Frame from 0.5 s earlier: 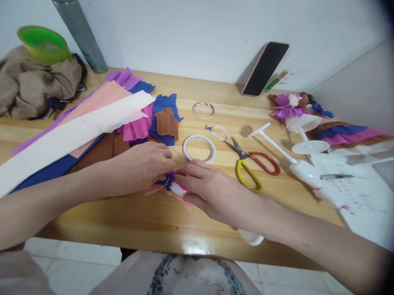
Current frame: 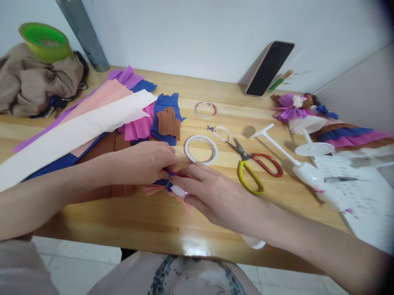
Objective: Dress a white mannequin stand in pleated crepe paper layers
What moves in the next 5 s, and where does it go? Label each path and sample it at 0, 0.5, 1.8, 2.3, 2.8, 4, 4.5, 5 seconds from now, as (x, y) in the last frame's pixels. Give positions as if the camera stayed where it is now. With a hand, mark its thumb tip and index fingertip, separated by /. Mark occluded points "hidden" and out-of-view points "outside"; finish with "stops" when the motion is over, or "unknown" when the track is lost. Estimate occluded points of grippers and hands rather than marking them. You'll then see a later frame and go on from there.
right hand: (184, 192)/(170, 185) (181, 191)/(173, 187) (175, 185)/(154, 189) (174, 176)/(163, 178) (175, 191)/(175, 192) (173, 192)/(166, 191) (173, 192)/(170, 195) (172, 191)/(171, 194)

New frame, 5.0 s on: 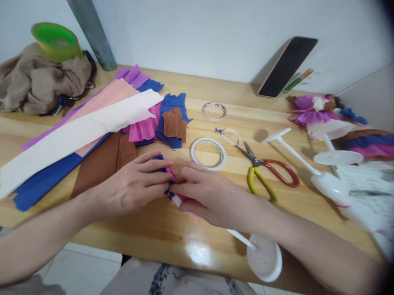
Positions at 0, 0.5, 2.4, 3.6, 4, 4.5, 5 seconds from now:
white tape roll: (208, 154) (208, 154) (224, 137) (222, 119) (218, 109) (218, 116) (215, 117)
left hand: (166, 189)/(169, 192) (166, 186)/(170, 189) (199, 142)/(190, 151) (183, 120)/(182, 124) (179, 113)/(178, 115) (186, 115)/(182, 117) (189, 122)/(185, 121)
right hand: (176, 198)/(174, 201) (181, 197)/(172, 190) (243, 143)/(241, 145) (261, 124)/(259, 129) (275, 116)/(271, 124) (259, 174)/(249, 156) (266, 170)/(261, 157)

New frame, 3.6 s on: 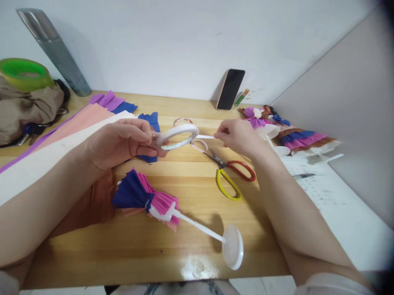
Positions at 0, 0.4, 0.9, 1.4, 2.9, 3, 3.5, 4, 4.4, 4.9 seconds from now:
white tape roll: (177, 137) (174, 129) (175, 134) (174, 135) (173, 138) (174, 139) (177, 144) (175, 132) (175, 133) (177, 139)
scissors with red and yellow handles: (227, 170) (227, 170) (224, 169) (226, 166) (209, 163) (209, 164) (214, 161) (209, 172) (199, 175) (200, 171)
left hand: (149, 140)/(147, 143) (145, 134)/(142, 137) (151, 136)/(147, 138) (154, 141)/(151, 140) (155, 142)/(152, 142) (156, 143)/(152, 144) (159, 147)/(155, 147) (162, 148)/(159, 147) (161, 155)/(161, 153) (166, 162)/(165, 163)
right hand: (217, 135)/(217, 139) (226, 128)/(225, 134) (224, 176)/(216, 162) (230, 171)/(225, 161) (212, 165)/(207, 166) (211, 165)/(205, 166) (214, 158)/(212, 166) (234, 171)/(193, 171) (218, 175)/(186, 182) (216, 169)/(187, 179)

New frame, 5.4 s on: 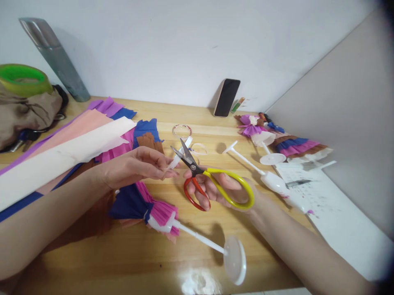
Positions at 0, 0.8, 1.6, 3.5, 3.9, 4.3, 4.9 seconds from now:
white tape roll: (181, 153) (181, 154) (169, 147) (180, 163) (190, 162) hidden hidden
scissors with red and yellow handles: (204, 178) (205, 181) (206, 191) (208, 198) stops
short strip of clear adhesive tape: hidden hidden hidden hidden hidden (167, 167) (170, 159)
left hand: (167, 177)/(162, 177) (171, 180)/(163, 182) (161, 169)/(155, 170) (155, 192)/(150, 196) (155, 177)/(152, 183) (158, 182)/(156, 191) (165, 170)/(162, 173)
right hand: (223, 175)/(194, 192) (210, 182)/(192, 184) (210, 201)/(196, 188) (192, 149)/(188, 146) (195, 154)/(195, 155) (178, 164)/(171, 159) (175, 155)/(180, 159)

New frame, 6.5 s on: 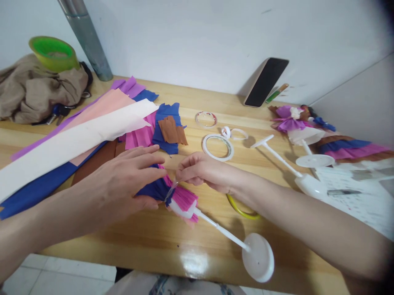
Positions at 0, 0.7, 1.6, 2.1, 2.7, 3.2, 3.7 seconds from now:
left hand: (155, 194)/(167, 183) (166, 201)/(168, 191) (170, 192)/(167, 195) (168, 189)/(166, 198) (168, 188)/(162, 200) stops

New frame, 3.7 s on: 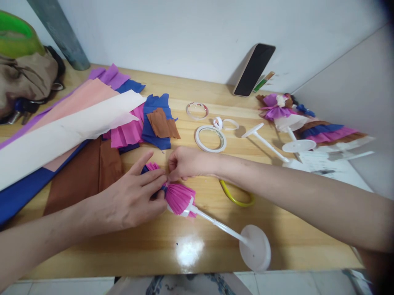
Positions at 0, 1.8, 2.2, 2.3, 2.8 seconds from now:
right hand: (169, 181)/(174, 178) (175, 180)/(175, 187) (173, 179)/(176, 186) (176, 175)/(175, 182) (183, 170)/(180, 177)

